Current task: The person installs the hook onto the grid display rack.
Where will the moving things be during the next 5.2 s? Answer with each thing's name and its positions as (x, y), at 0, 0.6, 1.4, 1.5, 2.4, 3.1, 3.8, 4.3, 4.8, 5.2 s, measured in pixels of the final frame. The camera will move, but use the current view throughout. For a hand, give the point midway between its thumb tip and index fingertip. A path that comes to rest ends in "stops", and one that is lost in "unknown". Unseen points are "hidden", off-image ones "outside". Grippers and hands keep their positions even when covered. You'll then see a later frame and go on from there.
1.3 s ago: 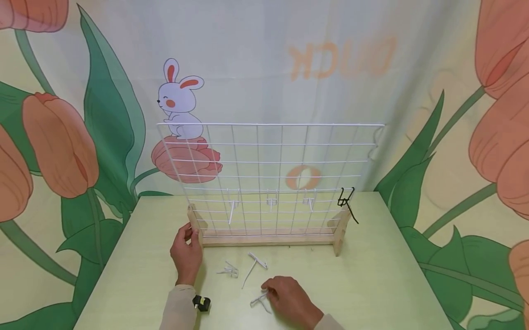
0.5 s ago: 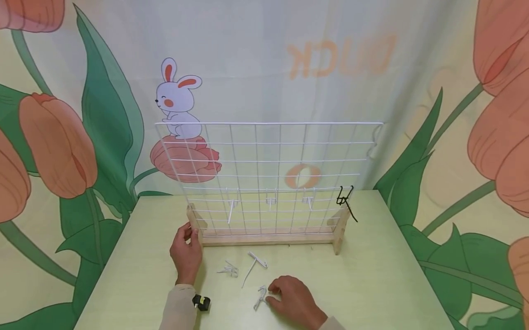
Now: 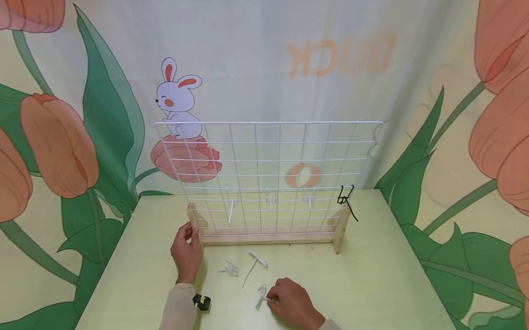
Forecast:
white metal display hook: (262, 296) (260, 294) (268, 273) (266, 271) (250, 244) (227, 215) (197, 202) (188, 193) stops
right hand: (267, 291) (265, 282) (267, 262) (267, 259) (254, 238) (229, 215) (205, 203) (190, 195) (190, 192) (188, 199)

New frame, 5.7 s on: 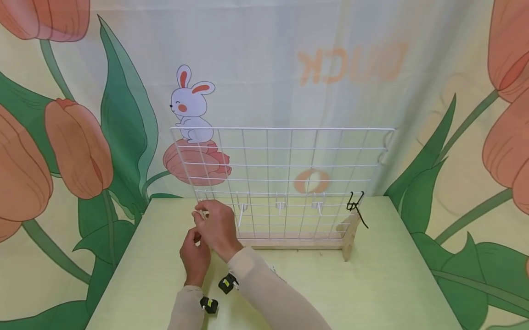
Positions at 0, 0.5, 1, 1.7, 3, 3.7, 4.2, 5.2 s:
long white metal display hook: (266, 267) (266, 267) (266, 267) hidden (263, 267) (266, 275) stops
right hand: (200, 207) (202, 213) (213, 234) (248, 254) (272, 258) (273, 259) (273, 257) (271, 274)

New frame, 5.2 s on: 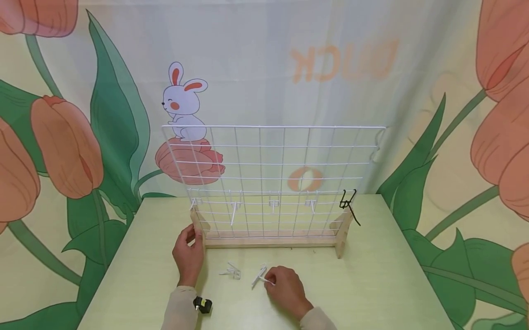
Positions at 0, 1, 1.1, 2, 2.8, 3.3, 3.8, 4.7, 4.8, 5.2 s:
long white metal display hook: (260, 278) (272, 274) (274, 272) (286, 242) (289, 223) (289, 230) stops
right hand: (265, 272) (275, 258) (276, 256) (288, 236) (287, 224) (285, 230) (286, 236) (262, 255) (258, 255) (242, 259)

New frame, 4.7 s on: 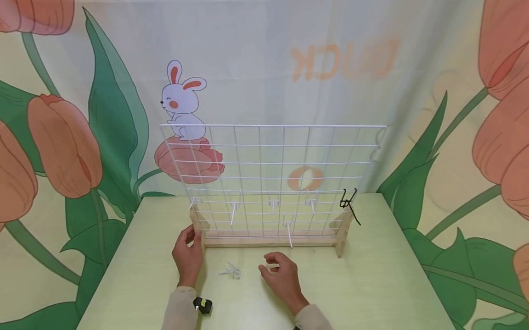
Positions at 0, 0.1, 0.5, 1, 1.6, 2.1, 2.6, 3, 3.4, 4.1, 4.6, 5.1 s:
short white metal display hook: (232, 270) (232, 270) (232, 270) (233, 270) (236, 272) (236, 277) (239, 277) (244, 281) (247, 282) (247, 284) (249, 283) (254, 287)
right hand: (262, 254) (258, 255) (242, 259) (235, 260) (238, 261) (241, 263) (246, 263) (248, 263) (253, 266) (252, 276) (256, 272) (256, 270)

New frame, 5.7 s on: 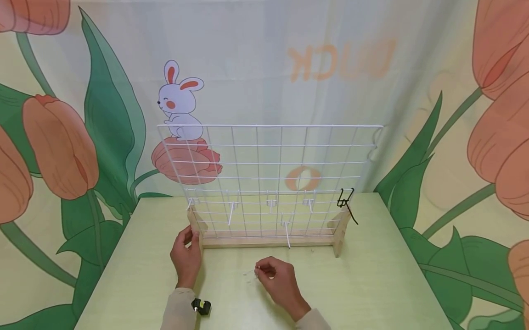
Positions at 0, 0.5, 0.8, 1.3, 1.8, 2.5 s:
short white metal display hook: (251, 274) (252, 265) (248, 245) (249, 222) (251, 222) (252, 227)
right hand: (256, 261) (252, 252) (250, 241) (249, 221) (248, 222) (249, 227)

